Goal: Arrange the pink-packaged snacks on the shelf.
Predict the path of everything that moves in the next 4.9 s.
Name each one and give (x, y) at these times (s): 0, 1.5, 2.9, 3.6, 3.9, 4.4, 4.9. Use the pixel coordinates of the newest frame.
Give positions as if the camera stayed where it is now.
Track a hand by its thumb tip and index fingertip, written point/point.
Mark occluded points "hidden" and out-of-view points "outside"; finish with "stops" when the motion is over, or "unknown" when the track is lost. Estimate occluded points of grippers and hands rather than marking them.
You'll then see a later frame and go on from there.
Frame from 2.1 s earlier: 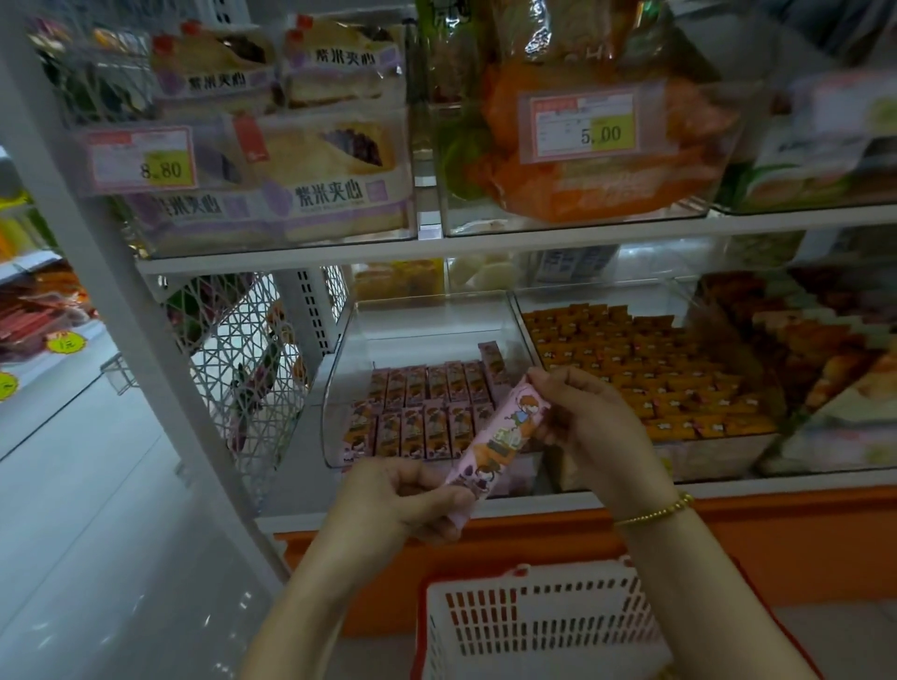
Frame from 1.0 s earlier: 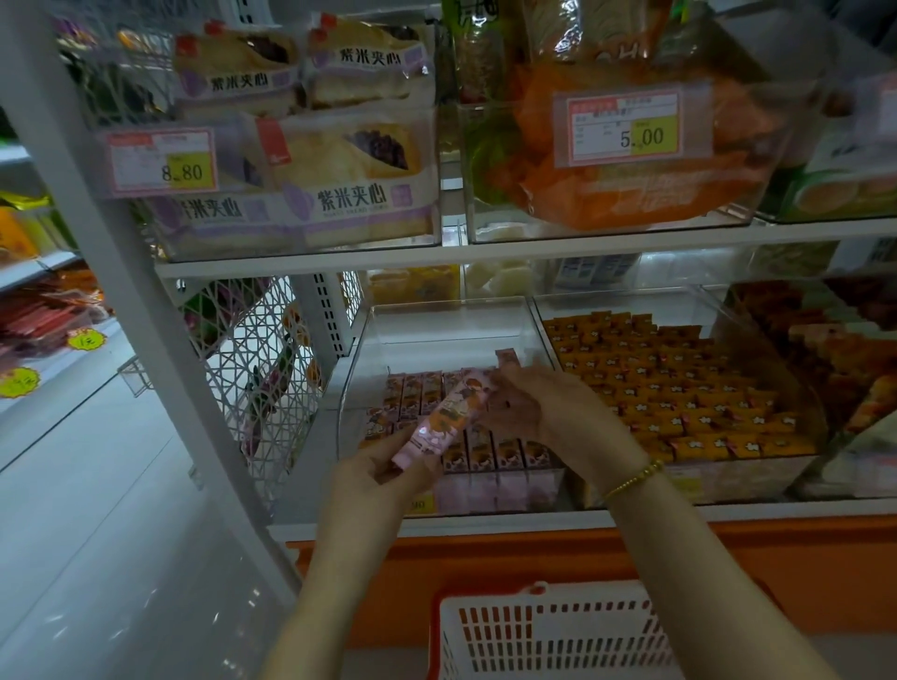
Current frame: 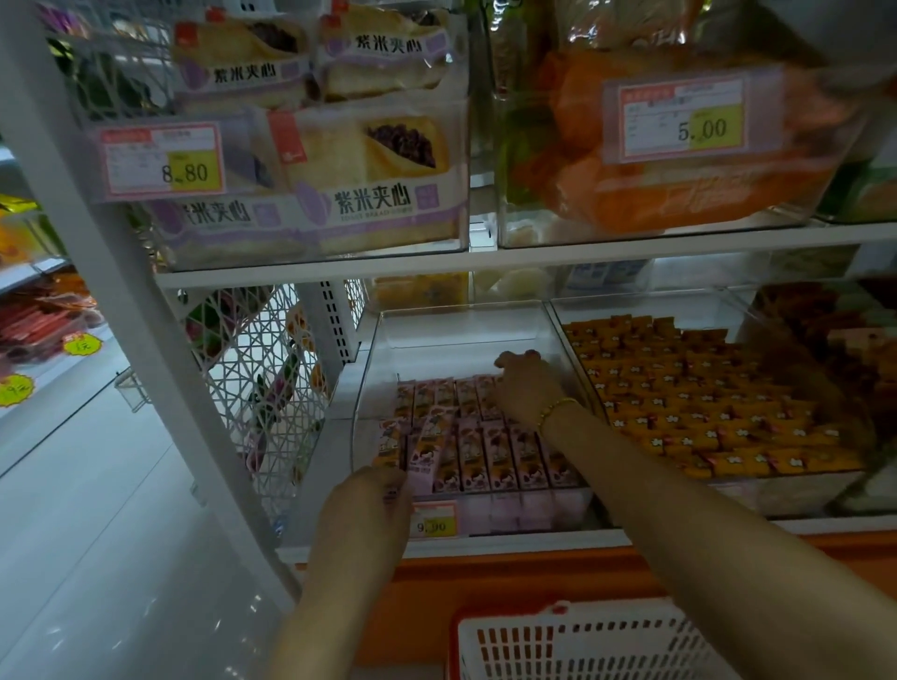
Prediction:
pink snack bar: hidden (516, 439) (622, 536) (507, 408) (455, 441) stops
left hand: (404, 475)/(405, 455) (537, 462)/(541, 441) (530, 521)/(560, 517) (469, 466)/(448, 423) (391, 452)/(370, 418) (356, 442)/(356, 408) (352, 441)/(355, 405)
right hand: (489, 384)/(500, 363) (521, 485)/(535, 445) (654, 550)/(643, 499) (513, 378)/(520, 358) (446, 414)/(456, 402) (406, 372)/(413, 375) (396, 393)/(413, 401)

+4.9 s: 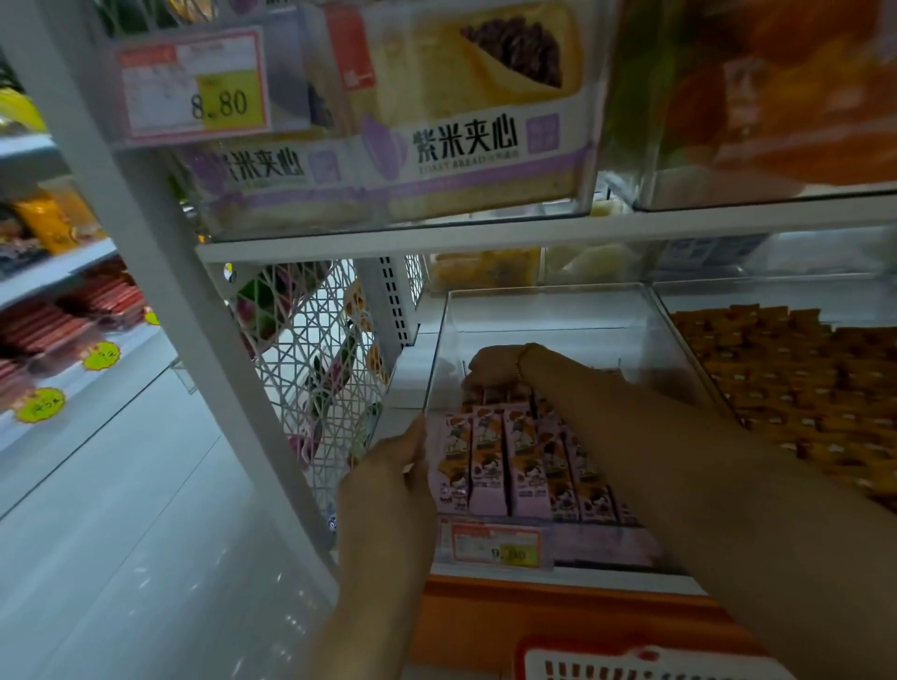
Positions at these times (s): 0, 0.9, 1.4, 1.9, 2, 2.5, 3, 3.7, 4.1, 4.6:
pink snack bar: (474, 391) (663, 464) outside outside outside (803, 679) (790, 647) (565, 332) (480, 372) (474, 388)
left hand: (416, 448)/(419, 405) (613, 506)/(596, 460) outside outside outside outside outside (437, 486)/(401, 451) (400, 490)/(418, 453) (403, 480)/(420, 447)
right hand: (459, 385)/(477, 395) (702, 458)/(702, 408) outside outside outside (885, 653)/(873, 605) (873, 652)/(890, 600) (592, 307)/(599, 295) (482, 363)/(479, 355) (496, 375)/(490, 373)

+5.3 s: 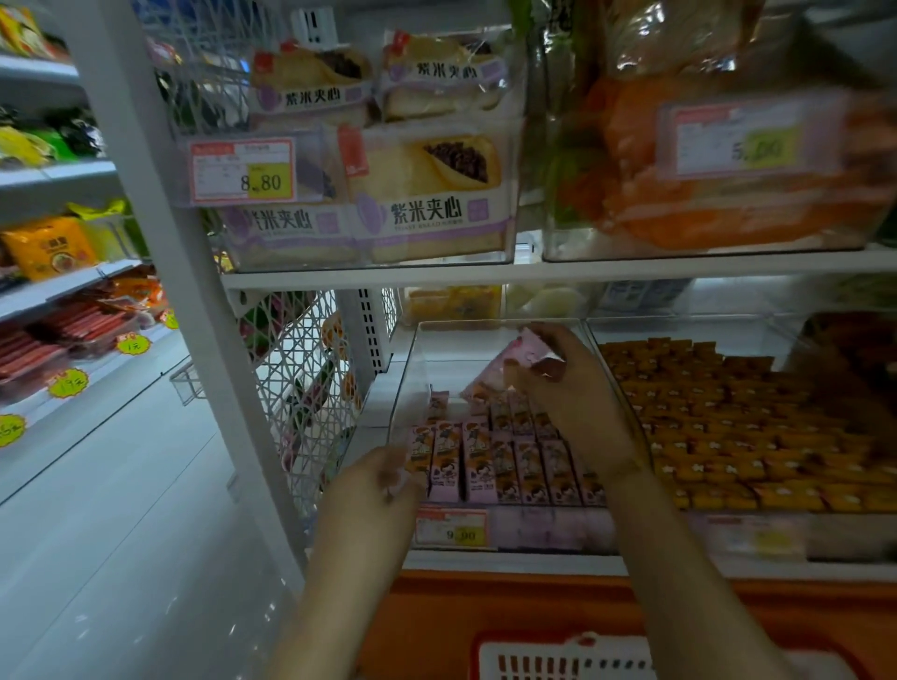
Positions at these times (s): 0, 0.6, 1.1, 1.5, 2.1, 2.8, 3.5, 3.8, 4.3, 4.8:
pink snack bar: (507, 367) (690, 601) (708, 613) (659, 548) (595, 496) (499, 426) (459, 401) stops
pink snack bar: (481, 407) (481, 407) (481, 407) (481, 407) (481, 407) (481, 407) (479, 406) (478, 405) (501, 375) (572, 471)
left hand: (417, 460)/(405, 425) (620, 642)/(611, 604) (601, 638)/(622, 619) (520, 512)/(605, 589) (522, 488)/(590, 592) (503, 457)/(489, 417) (398, 450)/(394, 417) (396, 448)/(391, 417) (402, 443)/(393, 402) (533, 520)/(534, 520)
right hand: (508, 367)/(516, 334) (734, 562)/(701, 531) (798, 532)/(741, 557) (685, 557)/(664, 508) (614, 487)/(625, 463) (524, 379)/(512, 386) (462, 389)/(471, 391) (478, 373)/(484, 388) (500, 369)/(511, 351) (611, 442)/(606, 439)

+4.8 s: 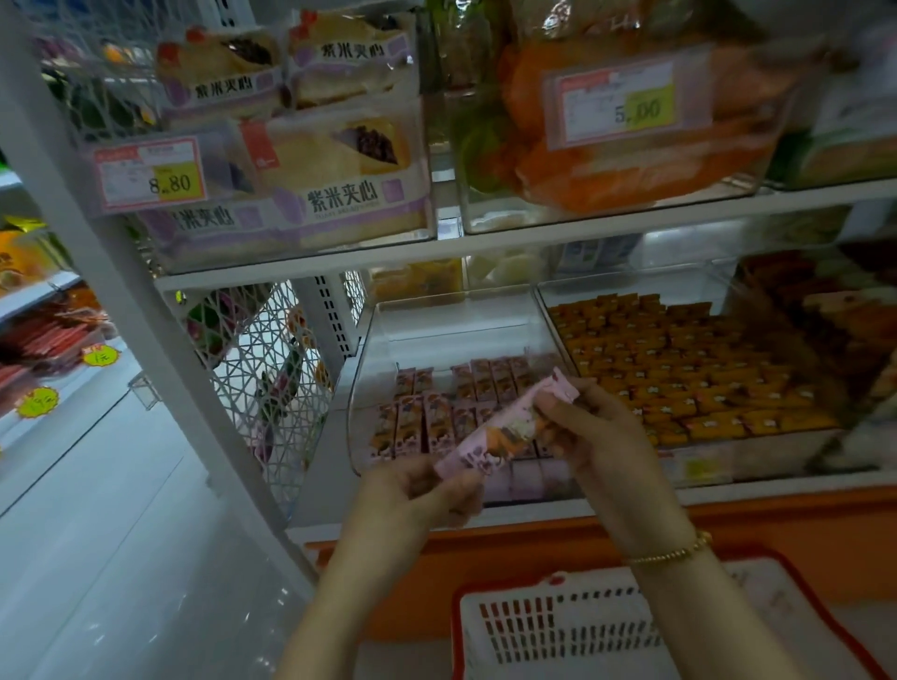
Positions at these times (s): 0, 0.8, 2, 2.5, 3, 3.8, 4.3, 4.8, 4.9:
pink snack bar: (507, 428) (607, 483) (511, 431) (460, 329) (441, 370) (443, 378) stops
pink snack bar: (464, 383) (464, 383) (464, 383) (464, 383) (464, 383) (456, 364) (498, 395) (611, 501) (616, 500)
left hand: (475, 475)/(477, 475) (542, 526)/(567, 550) (511, 464)/(505, 426) (373, 406)/(355, 374) (377, 426)/(341, 386) (393, 428)/(333, 392) (485, 446)/(474, 420) (555, 543)/(572, 570) (560, 545)/(575, 566)
right hand: (540, 397)/(538, 396) (716, 414)/(661, 445) (525, 390)/(527, 375) (462, 308)/(468, 306) (439, 367)/(446, 356) (452, 364)/(447, 351) (515, 369)/(512, 348) (647, 407)/(638, 425) (650, 405)/(632, 420)

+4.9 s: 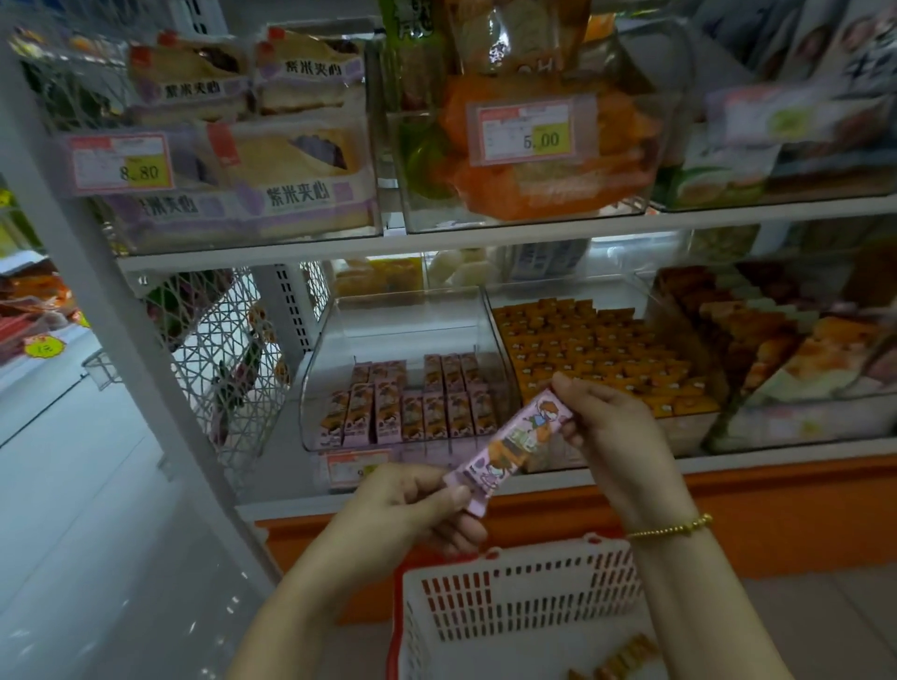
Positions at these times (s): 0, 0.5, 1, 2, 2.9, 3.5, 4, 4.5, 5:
pink snack bar: (510, 449) (527, 519) outside outside hidden hidden hidden hidden hidden
pink snack bar: (433, 373) (433, 373) (433, 373) (433, 373) (420, 363) (389, 402) (459, 423) (456, 422) (453, 431)
left hand: (469, 492)/(482, 511) (467, 537)/(466, 546) (431, 665)/(429, 661) (362, 426)/(364, 403) (351, 441)/(362, 419) (408, 423)/(395, 388) (442, 463)/(437, 471) (414, 466)/(436, 471) (398, 422)/(434, 451)
right hand: (554, 383)/(541, 395) (576, 482)/(565, 488) outside (436, 363)/(442, 370) (405, 353)/(425, 360) (384, 404)/(395, 433) (488, 361)/(475, 373) (465, 381)/(475, 414) (480, 412)/(465, 393)

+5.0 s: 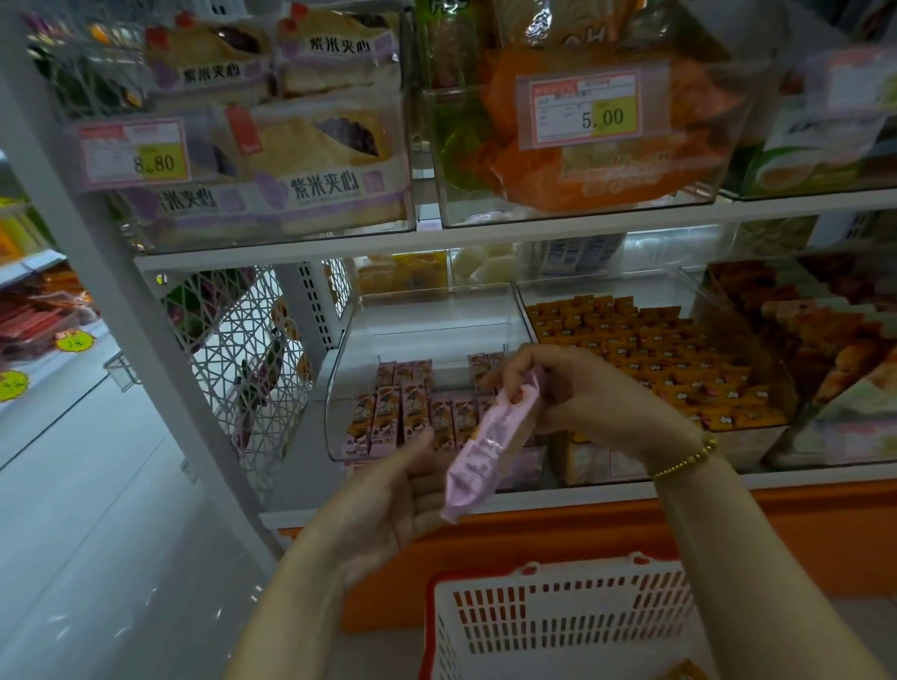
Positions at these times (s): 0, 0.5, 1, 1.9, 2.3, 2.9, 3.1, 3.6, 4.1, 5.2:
pink snack bar: (493, 446) (452, 406) (456, 331) (440, 376) stops
pink snack bar: (481, 370) (481, 370) (481, 370) (479, 373) (454, 372) (409, 364) (442, 392) (542, 452) (602, 458) (470, 372)
left hand: (434, 436)/(471, 466) (442, 419)/(459, 449) (407, 423)/(392, 390) (402, 418)/(388, 390) (403, 425)/(387, 392) (433, 410)/(422, 390) (464, 452)/(465, 419) (510, 507)/(489, 498) (522, 484)/(537, 509) (460, 406)/(450, 383)
right hand: (522, 425)/(508, 405) (480, 347)/(466, 327) (450, 325)/(455, 331) (465, 353)/(482, 362) (455, 385)/(474, 386) (408, 376)/(419, 393) (423, 415)/(439, 417) (590, 409)/(576, 408) (695, 401)/(667, 425) (512, 336)/(498, 359)

